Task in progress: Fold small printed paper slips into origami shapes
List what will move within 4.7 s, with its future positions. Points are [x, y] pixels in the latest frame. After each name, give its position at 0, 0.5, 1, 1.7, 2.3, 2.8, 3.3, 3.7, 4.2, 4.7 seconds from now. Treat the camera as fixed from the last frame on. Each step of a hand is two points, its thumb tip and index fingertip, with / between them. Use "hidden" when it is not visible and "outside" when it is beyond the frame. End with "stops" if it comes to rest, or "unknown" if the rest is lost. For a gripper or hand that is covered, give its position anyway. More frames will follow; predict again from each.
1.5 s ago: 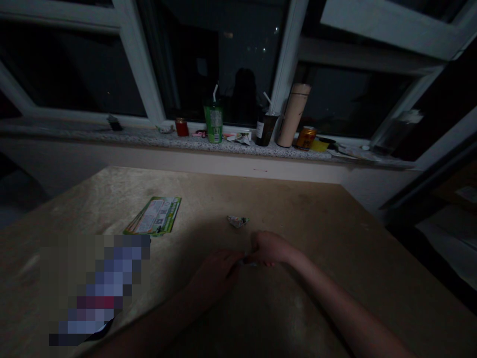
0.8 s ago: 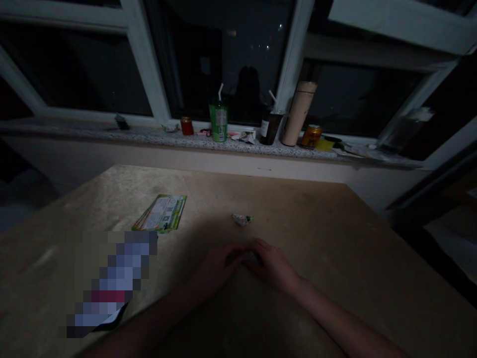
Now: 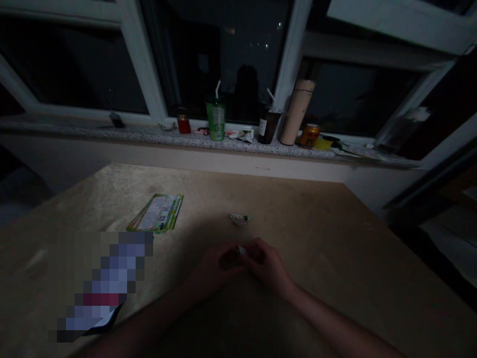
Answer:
folded green and white printed paper slip: [242, 252] [242, 254] [241, 256] [241, 258] [234, 260] [236, 256] [237, 255] [236, 264] [237, 266] hidden
left hand: [242, 268]/[243, 246] [241, 268]/[244, 253] [241, 269]/[242, 255] [239, 271]/[239, 260] [229, 257]/[237, 242] [234, 259]/[242, 263] [241, 270]/[245, 259] [240, 278]/[240, 278] [246, 279]/[242, 292] [245, 287]/[247, 298]
right hand: [240, 257]/[245, 255] [240, 261]/[244, 257] [240, 262]/[240, 259] [240, 264]/[241, 264] [242, 263]/[233, 258] [246, 263]/[236, 254] [249, 259]/[240, 248] [235, 262]/[243, 271] [236, 265]/[243, 284] [230, 271]/[239, 287]

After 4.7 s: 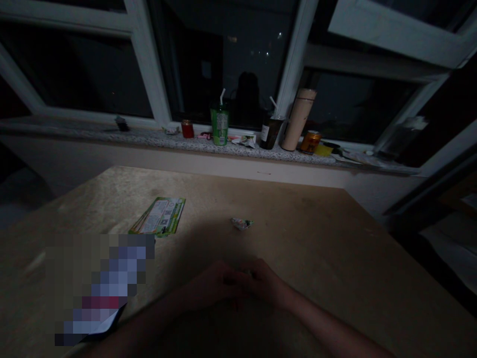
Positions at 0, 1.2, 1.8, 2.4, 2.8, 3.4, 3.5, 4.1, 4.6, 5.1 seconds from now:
folded green and white printed paper slip: hidden [245, 270] [245, 272] [245, 263] [247, 265] [244, 255] [244, 256] [243, 256] [244, 257] [244, 279]
left hand: [248, 293]/[249, 305] [246, 270]/[234, 292] [246, 281]/[241, 295] [243, 263]/[240, 283] [240, 261]/[235, 280] [243, 264]/[244, 272] [242, 263]/[243, 274] [240, 258]/[241, 267] [240, 260]/[244, 264] [245, 273]/[246, 285]
right hand: [233, 276]/[241, 293] [245, 257]/[248, 277] [243, 258]/[246, 282] [245, 258]/[245, 277] [248, 260]/[250, 276] [241, 266]/[245, 288] [241, 267]/[244, 288] [240, 269]/[236, 283] [241, 264]/[246, 272] [243, 266]/[244, 278]

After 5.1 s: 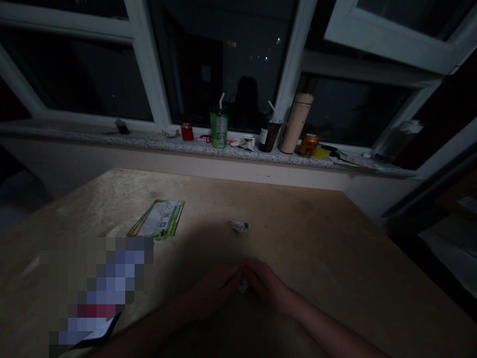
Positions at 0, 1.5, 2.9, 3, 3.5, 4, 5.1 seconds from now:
folded green and white printed paper slip: [243, 282] [240, 276] [239, 276] [239, 275] [243, 266] [239, 268] [238, 265]
left hand: [244, 276]/[245, 288] [235, 267]/[241, 274] [238, 265]/[242, 267] [236, 263]/[240, 266] [230, 259]/[239, 259] [241, 280]/[227, 272] [236, 266]/[232, 257]
right hand: [242, 269]/[243, 281] [242, 267]/[247, 281] [245, 271]/[250, 285] [247, 269]/[251, 283] [256, 261]/[252, 271] [254, 264]/[247, 271] [241, 269]/[239, 269]

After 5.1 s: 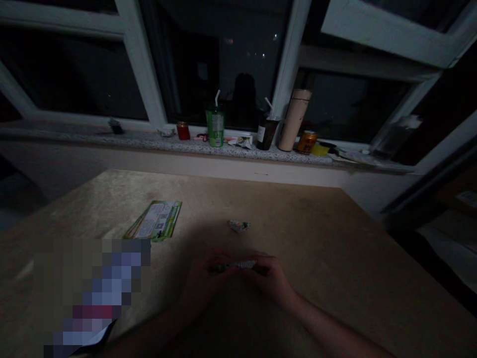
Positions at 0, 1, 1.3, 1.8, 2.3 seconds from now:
folded green and white printed paper slip: [237, 266] [237, 265] [242, 276] [241, 274] [245, 266]
left hand: [235, 267]/[231, 257] [240, 267]/[239, 285] [245, 278]/[237, 304] [244, 278]/[235, 301] [240, 266]/[239, 292]
right hand: [240, 270]/[237, 270] [243, 267]/[245, 274] [239, 278]/[246, 289] [242, 272]/[243, 292] [245, 261]/[248, 281]

